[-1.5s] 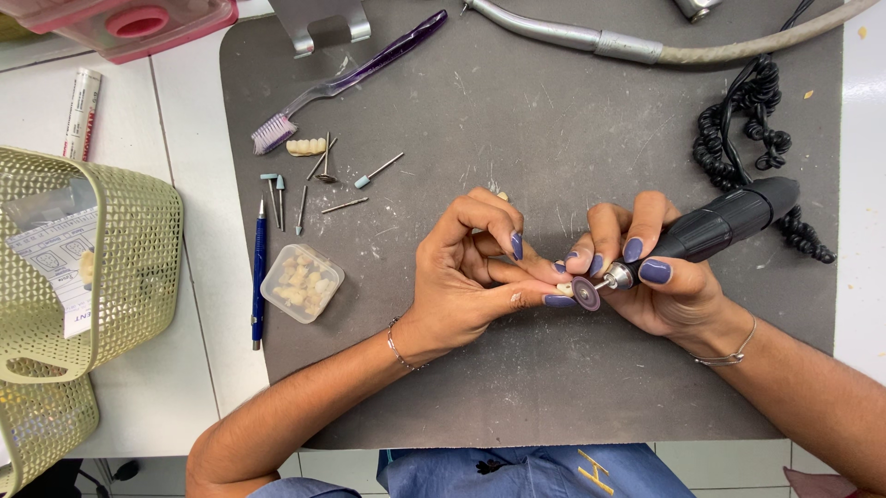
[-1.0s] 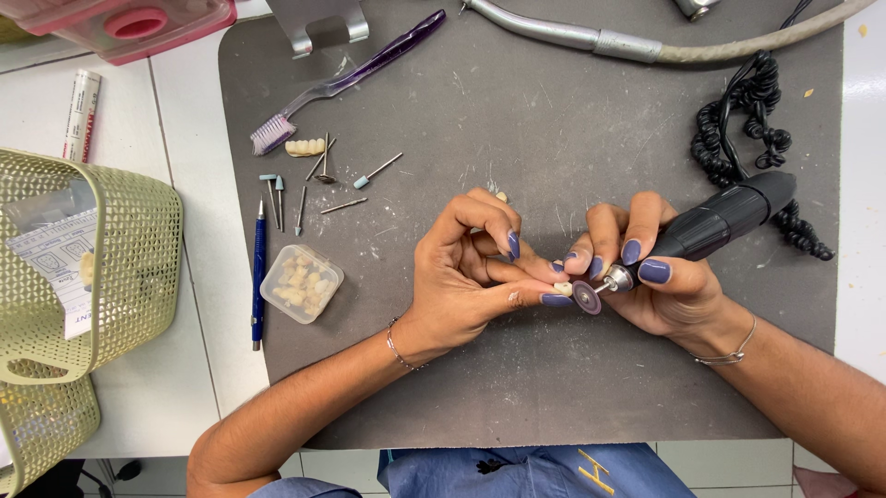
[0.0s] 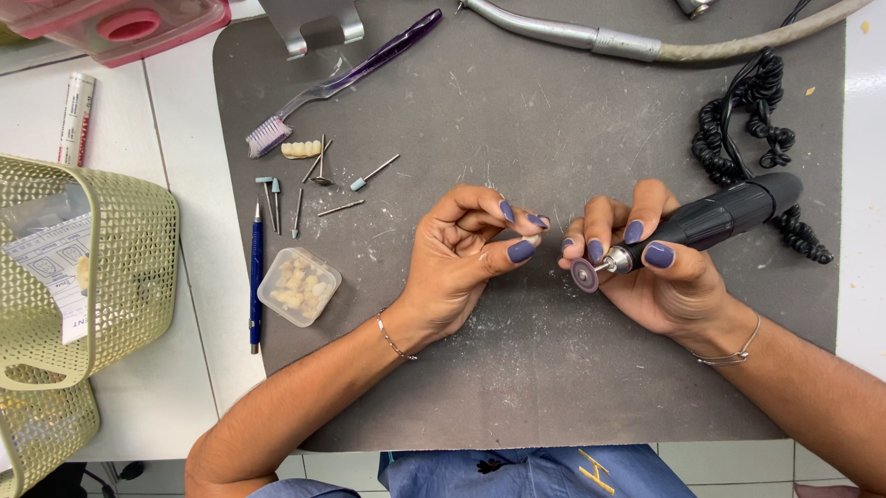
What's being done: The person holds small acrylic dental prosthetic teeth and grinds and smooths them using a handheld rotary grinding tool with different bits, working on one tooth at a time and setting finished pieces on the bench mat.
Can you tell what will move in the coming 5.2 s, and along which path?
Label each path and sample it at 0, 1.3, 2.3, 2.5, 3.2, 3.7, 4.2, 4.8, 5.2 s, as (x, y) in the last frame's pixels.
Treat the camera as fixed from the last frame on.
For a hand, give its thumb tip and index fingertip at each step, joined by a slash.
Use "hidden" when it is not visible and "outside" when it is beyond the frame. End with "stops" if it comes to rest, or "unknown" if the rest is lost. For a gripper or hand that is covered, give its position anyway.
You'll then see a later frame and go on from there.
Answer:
small ivory acrylic tooth: (534, 238) (538, 248) (557, 276) (557, 275) (560, 275) (560, 271) (563, 271) (565, 269) (565, 281)
left hand: (518, 251)/(502, 215) (517, 249)/(520, 192) (538, 276)/(535, 205) (537, 277)/(533, 205) (540, 277)/(536, 203) (544, 273)/(543, 201) (544, 275)/(540, 204) (546, 275)/(542, 204) (543, 280)/(537, 196)

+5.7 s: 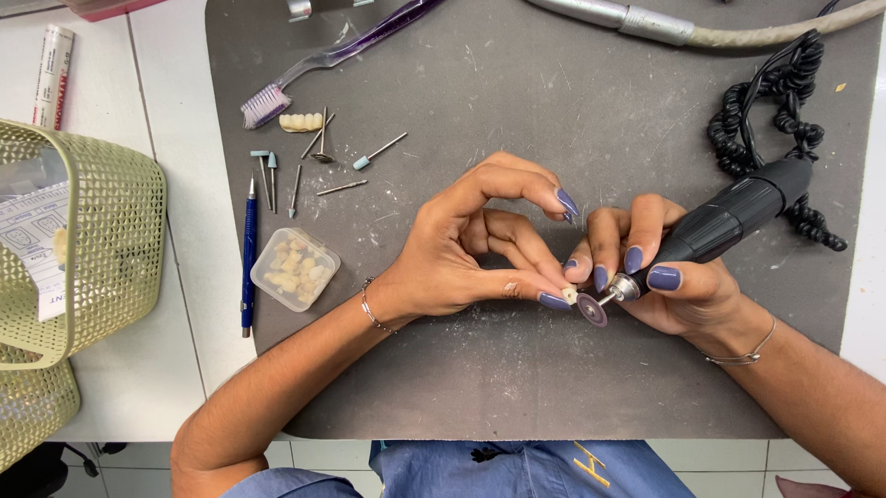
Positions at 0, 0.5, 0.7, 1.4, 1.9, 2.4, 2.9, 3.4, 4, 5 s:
small ivory acrylic tooth: (569, 295) (569, 296) (570, 294) (568, 307) (567, 312) (565, 317) (547, 271) (535, 250) (532, 249) (529, 239)
left hand: (548, 287)/(549, 208) (548, 291)/(552, 211) (548, 291)/(550, 215) (544, 300)/(545, 228) (546, 305)/(546, 231) (542, 303)/(533, 227) (525, 259)/(528, 212) (516, 245)/(522, 219) (508, 235)/(521, 207) (509, 232)/(524, 207)
right hand: (658, 272)/(646, 268) (661, 274)/(644, 264) (667, 272)/(651, 266) (679, 276)/(660, 269) (679, 280)/(657, 274) (673, 284)/(654, 277) (676, 275)/(658, 271) (685, 267)/(668, 263) (684, 269)/(667, 262) (675, 272)/(658, 259)

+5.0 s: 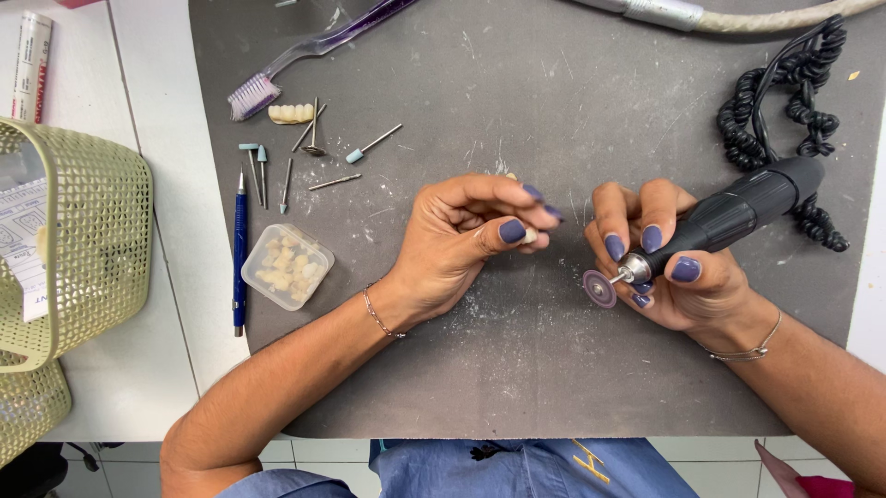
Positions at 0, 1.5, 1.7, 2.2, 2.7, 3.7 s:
black handheld rotary grinder: (725, 217) (715, 213) (713, 212) (713, 210) stops
small ivory acrylic tooth: (529, 235) (557, 252) stops
left hand: (509, 228)/(524, 202) (539, 240)/(507, 199) (544, 244)/(514, 202) (547, 244)/(519, 205) (544, 244)/(518, 205) (538, 240)/(510, 214)
right hand: (680, 270)/(662, 255) (645, 252)/(642, 244) (645, 251)/(643, 242) (647, 247)/(645, 240) (649, 246)/(646, 238) (651, 236)/(648, 234)

